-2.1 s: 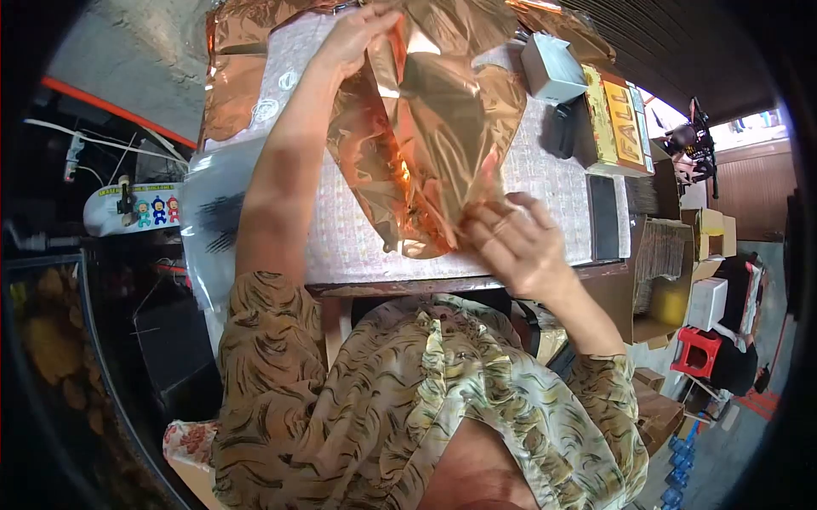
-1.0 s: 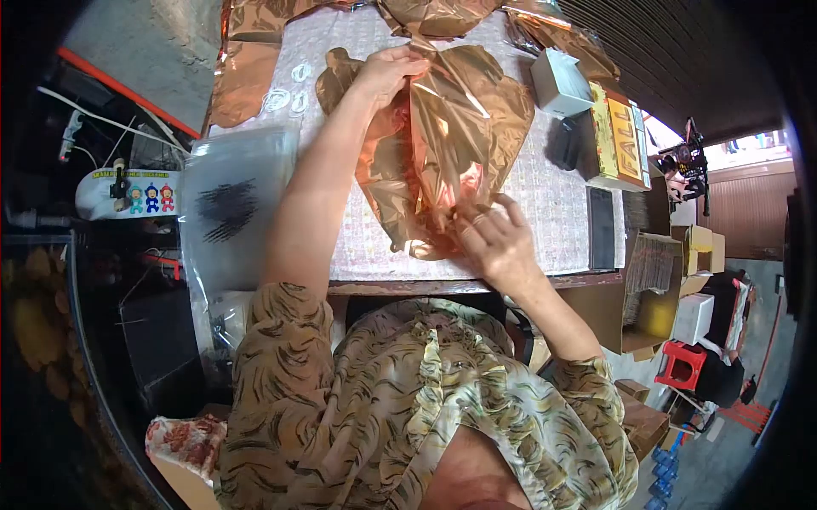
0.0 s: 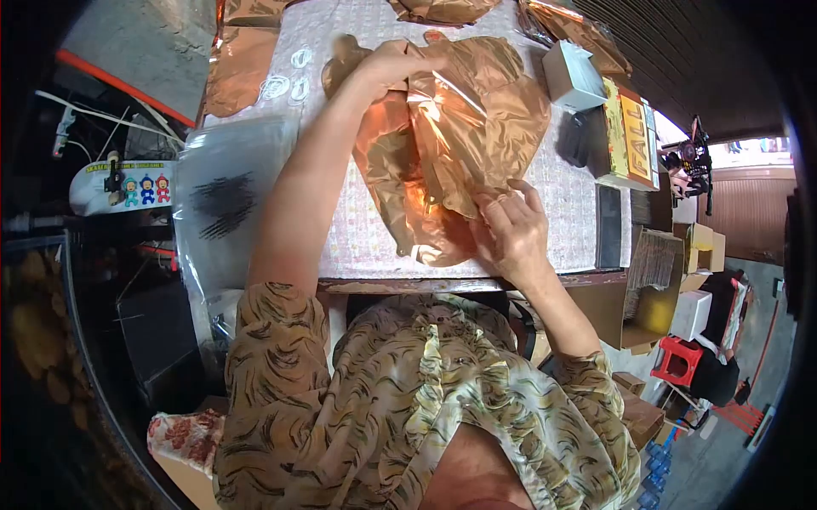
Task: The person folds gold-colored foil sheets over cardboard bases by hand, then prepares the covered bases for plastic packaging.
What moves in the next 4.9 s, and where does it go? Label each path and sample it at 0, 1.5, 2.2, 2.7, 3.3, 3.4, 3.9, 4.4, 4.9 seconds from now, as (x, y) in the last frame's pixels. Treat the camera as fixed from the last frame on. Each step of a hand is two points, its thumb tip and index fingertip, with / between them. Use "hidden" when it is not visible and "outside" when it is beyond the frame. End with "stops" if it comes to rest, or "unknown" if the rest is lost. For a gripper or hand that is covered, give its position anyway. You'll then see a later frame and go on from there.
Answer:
gold foil balloon sheet with rounded tip: (475, 125) (462, 140) (454, 131) stops
left hand: (445, 55)/(432, 63) (392, 154)/(372, 117) (399, 174)/(380, 167) (428, 204)/(403, 191) (407, 215)/(388, 200) (408, 222)/(389, 203) (400, 231)/(384, 215) (405, 265)/(391, 252) (407, 265)/(395, 255)
right hand: (479, 219)/(478, 198) (455, 242)/(469, 221) (442, 182)/(444, 142) (443, 180)/(447, 141) (437, 195)/(440, 152) (437, 197)/(440, 154) stops

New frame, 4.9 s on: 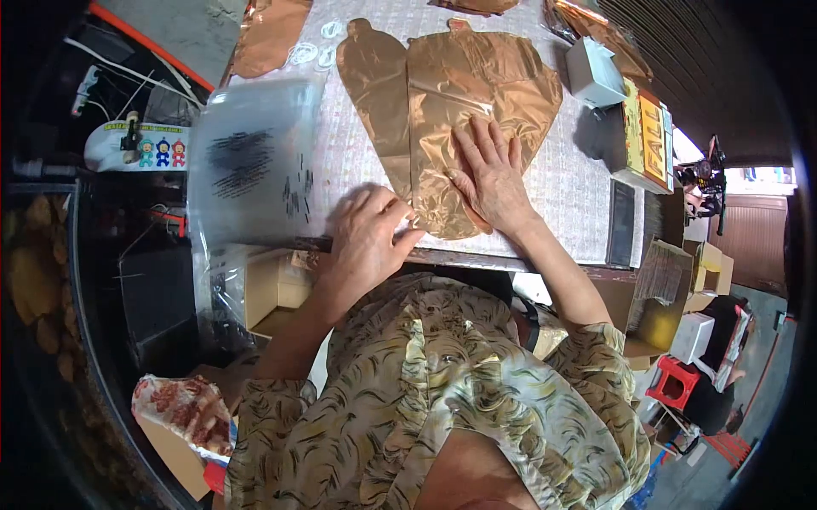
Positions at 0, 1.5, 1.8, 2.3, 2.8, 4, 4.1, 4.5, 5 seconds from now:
gold foil balloon sheet with long neck: hidden hidden hidden hidden hidden (630, 60) (632, 62) (632, 67) (644, 81)
left hand: (417, 231)/(406, 219) (405, 96)/(415, 71) (404, 103)/(424, 81) (408, 99)/(420, 82) (573, 42)/(565, 38) (647, 133)/(654, 116) (646, 134)/(654, 117) (646, 133)/(651, 118) (644, 113)/(652, 108)

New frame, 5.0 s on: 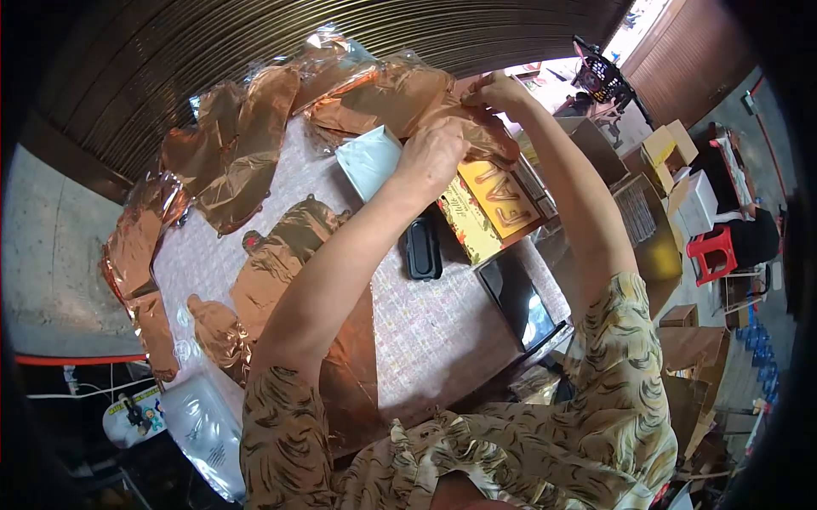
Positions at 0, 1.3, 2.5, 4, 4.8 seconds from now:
gold foil balloon sheet with long neck: (440, 108) (224, 18) (308, 325) (313, 340) (319, 329)
left hand: (461, 155)/(465, 139) outside (245, 387)/(236, 378) (252, 374)/(249, 365) (261, 378)/(257, 363)
right hand: (461, 100)/(465, 99) (393, 127)/(388, 110) unknown

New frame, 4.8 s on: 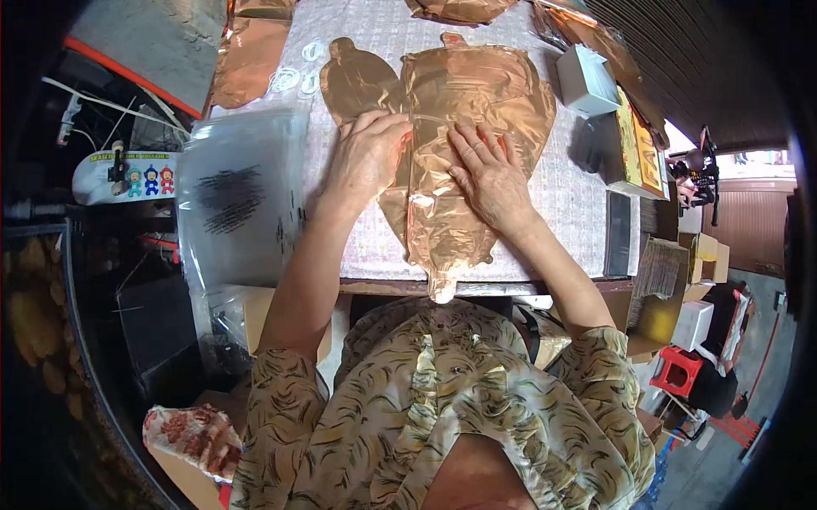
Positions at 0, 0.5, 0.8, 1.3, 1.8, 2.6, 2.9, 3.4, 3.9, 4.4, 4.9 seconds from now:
left hand: (397, 142)/(407, 124) (398, 138)/(405, 123) (400, 140)/(407, 126) (398, 153)/(389, 151) (427, 190)/(403, 197) (418, 206)/(406, 209) (413, 133)/(402, 125) (420, 132)/(403, 109) stops
right hand: (455, 169)/(457, 130) (458, 164)/(454, 128) (455, 164)/(452, 129) (456, 163)/(451, 129) (458, 161)/(453, 129) (459, 162)/(455, 128) (458, 161)/(456, 126) (460, 162)/(461, 125) (468, 154)/(483, 118) (471, 138)/(489, 109) (465, 142)/(486, 112)

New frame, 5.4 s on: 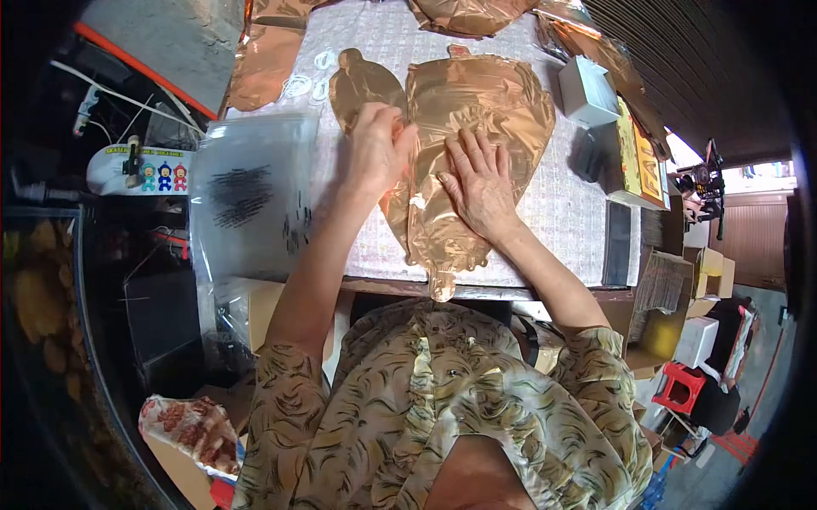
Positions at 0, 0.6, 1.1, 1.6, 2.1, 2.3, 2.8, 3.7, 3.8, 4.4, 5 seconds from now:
gold foil balloon sheet with side lobe: (370, 97) (379, 135) (390, 120) (441, 109) (437, 121) (438, 118) (440, 117) (432, 128) (433, 130) (434, 138) (441, 142)
left hand: (413, 130)/(398, 112) (348, 152)/(346, 143) (386, 130)/(388, 131) (423, 135)/(440, 116) (411, 116)/(437, 101) (409, 119)/(437, 102) (411, 122)/(431, 96) (411, 122)/(431, 105) (412, 123)/(432, 105) (417, 125)/(433, 105) (434, 161)/(436, 102)
right hand: (444, 175)/(452, 137) (445, 176)/(453, 140) (442, 177)/(451, 140) (442, 178)/(453, 142) (441, 179)/(454, 144) (440, 178)/(454, 143) (442, 178)/(455, 142) (437, 236)/(410, 225) (437, 251)/(410, 239) (428, 251)/(408, 212) (423, 271)/(402, 227)

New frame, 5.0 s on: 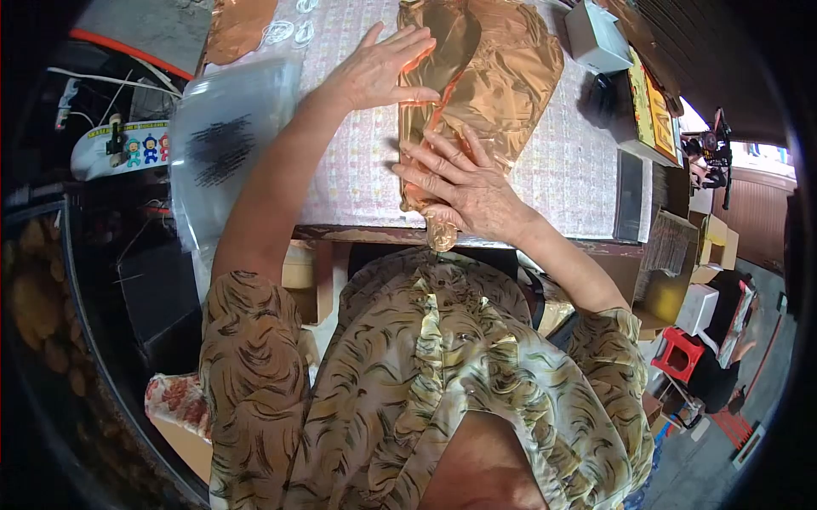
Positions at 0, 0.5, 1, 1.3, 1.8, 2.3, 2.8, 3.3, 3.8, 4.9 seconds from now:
gold foil balloon sheet with long neck: (483, 94) (483, 94) (477, 103) (476, 106) (481, 102) (480, 104) (469, 109) (470, 108) (480, 98) (480, 98)
left hand: (432, 98)/(432, 37) (430, 96)/(441, 47) (429, 97)/(442, 48) (429, 95)/(440, 48) (444, 155)/(469, 128) (454, 187)/(470, 165) (388, 105)/(411, 85) (395, 122)/(419, 94) (381, 64)/(415, 43) (432, 86)/(433, 40)
right hand: (423, 217)/(398, 168) (460, 176)/(440, 138) (525, 174)/(515, 155) (513, 178)/(501, 164) (512, 189)/(504, 176) (507, 198)/(494, 183) (506, 191)/(495, 178) (503, 187)/(490, 171) (447, 182)/(415, 146) (442, 195)/(417, 165)

